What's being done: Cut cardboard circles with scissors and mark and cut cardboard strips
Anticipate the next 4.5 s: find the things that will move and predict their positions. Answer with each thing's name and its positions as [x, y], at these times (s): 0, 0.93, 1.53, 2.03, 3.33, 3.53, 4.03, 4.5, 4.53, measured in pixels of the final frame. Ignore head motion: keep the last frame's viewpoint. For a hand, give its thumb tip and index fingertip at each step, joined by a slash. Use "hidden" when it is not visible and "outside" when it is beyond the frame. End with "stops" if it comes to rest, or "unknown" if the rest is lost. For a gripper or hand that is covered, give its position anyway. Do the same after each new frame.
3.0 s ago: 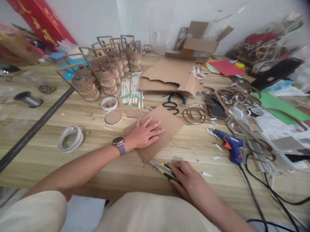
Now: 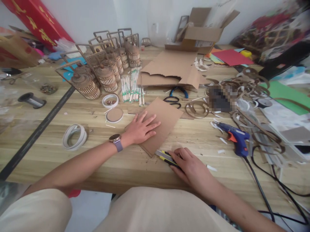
yellow and black utility knife: [171, 162] [183, 163] [198, 147] stops
rectangular cardboard sheet: hidden [156, 127] [153, 128] [188, 112] [203, 108] stops
narrow printed cardboard strip: hidden hidden hidden [160, 145] [172, 119] [163, 114] [148, 114] [147, 117] [147, 117]
right hand: [175, 165]/[167, 155] [189, 165]/[179, 154] [193, 129]/[189, 118] [208, 124]/[201, 109] [168, 128]/[165, 134] [163, 131]/[161, 132] [158, 143]/[154, 143] stops

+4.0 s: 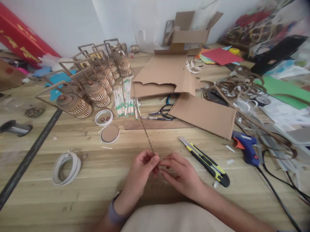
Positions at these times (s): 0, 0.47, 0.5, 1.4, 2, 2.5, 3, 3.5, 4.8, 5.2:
narrow printed cardboard strip: [146, 132] [145, 137] [145, 137] [139, 131] [138, 134] [137, 134] [145, 135] [142, 132] [137, 138] [132, 151]
left hand: [162, 155]/[157, 159] [164, 156]/[155, 162] [163, 155]/[155, 162] [165, 158]/[157, 161] [163, 156]/[155, 160] [164, 156]/[155, 160] [165, 156]/[160, 159] [163, 155]/[159, 156] [164, 158]/[158, 160] [166, 162]/[158, 161]
right hand: [161, 167]/[157, 167] [163, 167]/[159, 167] [163, 167]/[159, 167] [162, 163]/[161, 172] [163, 163]/[160, 171] [162, 164]/[161, 170] [163, 163]/[162, 172] [164, 161]/[162, 171] [167, 165]/[161, 169] [212, 150]/[206, 152]

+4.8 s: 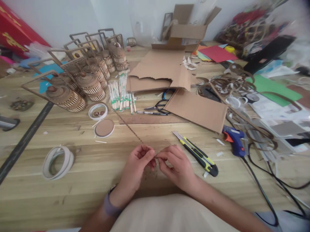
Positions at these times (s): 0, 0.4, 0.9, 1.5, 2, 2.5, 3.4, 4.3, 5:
narrow printed cardboard strip: [132, 131] [126, 144] [123, 145] [117, 148] [95, 181] [99, 185] [126, 148] [135, 135] [148, 132]
black-handled scissors: [158, 108] [158, 108] [157, 108] [150, 95] [159, 162] [157, 167] [157, 144] [156, 140] [156, 140]
left hand: [157, 149]/[152, 152] [159, 154]/[152, 153] [154, 151]/[149, 150] [149, 148]/[144, 145] [141, 146]/[136, 146] [145, 149]/[143, 149] [151, 152]/[149, 152] [162, 148]/[154, 153] [158, 151]/[159, 156]
right hand: [160, 157]/[155, 160] [203, 143]/[198, 145] [161, 108]/[160, 106] [154, 100]/[147, 94] [165, 156]/[151, 162] [158, 164]/[147, 166] [158, 149]/[156, 138] [162, 153]/[157, 156] [165, 147]/[163, 153]

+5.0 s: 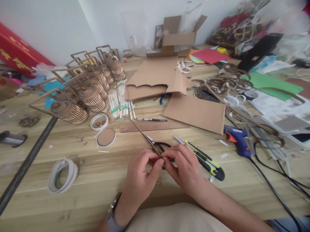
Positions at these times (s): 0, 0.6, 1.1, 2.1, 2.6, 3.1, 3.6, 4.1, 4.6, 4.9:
narrow printed cardboard strip: [147, 139] [152, 137] [155, 136] [156, 136] [159, 133] [160, 131] [159, 133] [159, 136] [159, 133] [162, 132]
left hand: [158, 157]/[160, 163] [153, 159]/[160, 166] [155, 161]/[158, 167] [160, 159]/[159, 156] [161, 156]/[166, 152] [158, 153]/[164, 149] [159, 155]/[163, 151] [159, 155]/[164, 150] [158, 153]/[162, 146] [156, 154]/[160, 146]

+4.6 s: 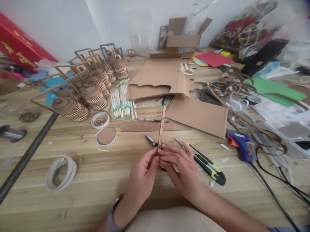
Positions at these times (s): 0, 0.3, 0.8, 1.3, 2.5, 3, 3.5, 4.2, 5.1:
narrow printed cardboard strip: [161, 134] [164, 133] [160, 134] [162, 135] [160, 137] [158, 141] [159, 142] stops
left hand: [160, 155]/[163, 147] [157, 156]/[162, 147] [159, 154]/[160, 143] [160, 156]/[163, 145] [160, 155]/[167, 153] [162, 157]/[168, 155] [160, 156]/[166, 153] [161, 154]/[166, 153] [161, 152]/[161, 161]
right hand: [164, 159]/[161, 162] [165, 159]/[161, 163] [163, 158]/[160, 161] [167, 157]/[163, 160] [164, 157]/[161, 161] [165, 157]/[164, 162] [168, 155]/[162, 157] [166, 157]/[163, 160] [165, 154]/[163, 155]

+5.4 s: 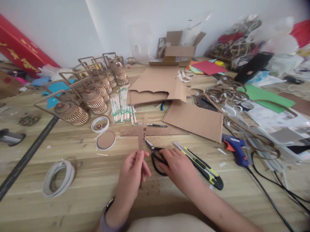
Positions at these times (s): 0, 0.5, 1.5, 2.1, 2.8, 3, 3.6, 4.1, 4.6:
black-handled scissors: [156, 153] [161, 153] [165, 160] [165, 160] [165, 161] [166, 162] [168, 162] [168, 163] [168, 165]
left hand: [147, 147]/[148, 157] [143, 145]/[149, 153] [141, 145]/[143, 157] [142, 145]/[144, 157] [144, 148]/[147, 160] [146, 149]/[149, 160] [146, 151]/[148, 163] [146, 151]/[147, 164] [146, 155]/[147, 169]
right hand: [160, 158]/[161, 157] [167, 160]/[160, 151] [164, 162]/[157, 150] [164, 163]/[158, 151] [166, 163]/[158, 152] [167, 167]/[158, 153] [171, 166]/[162, 153] [172, 165]/[164, 153] [170, 169]/[161, 156]

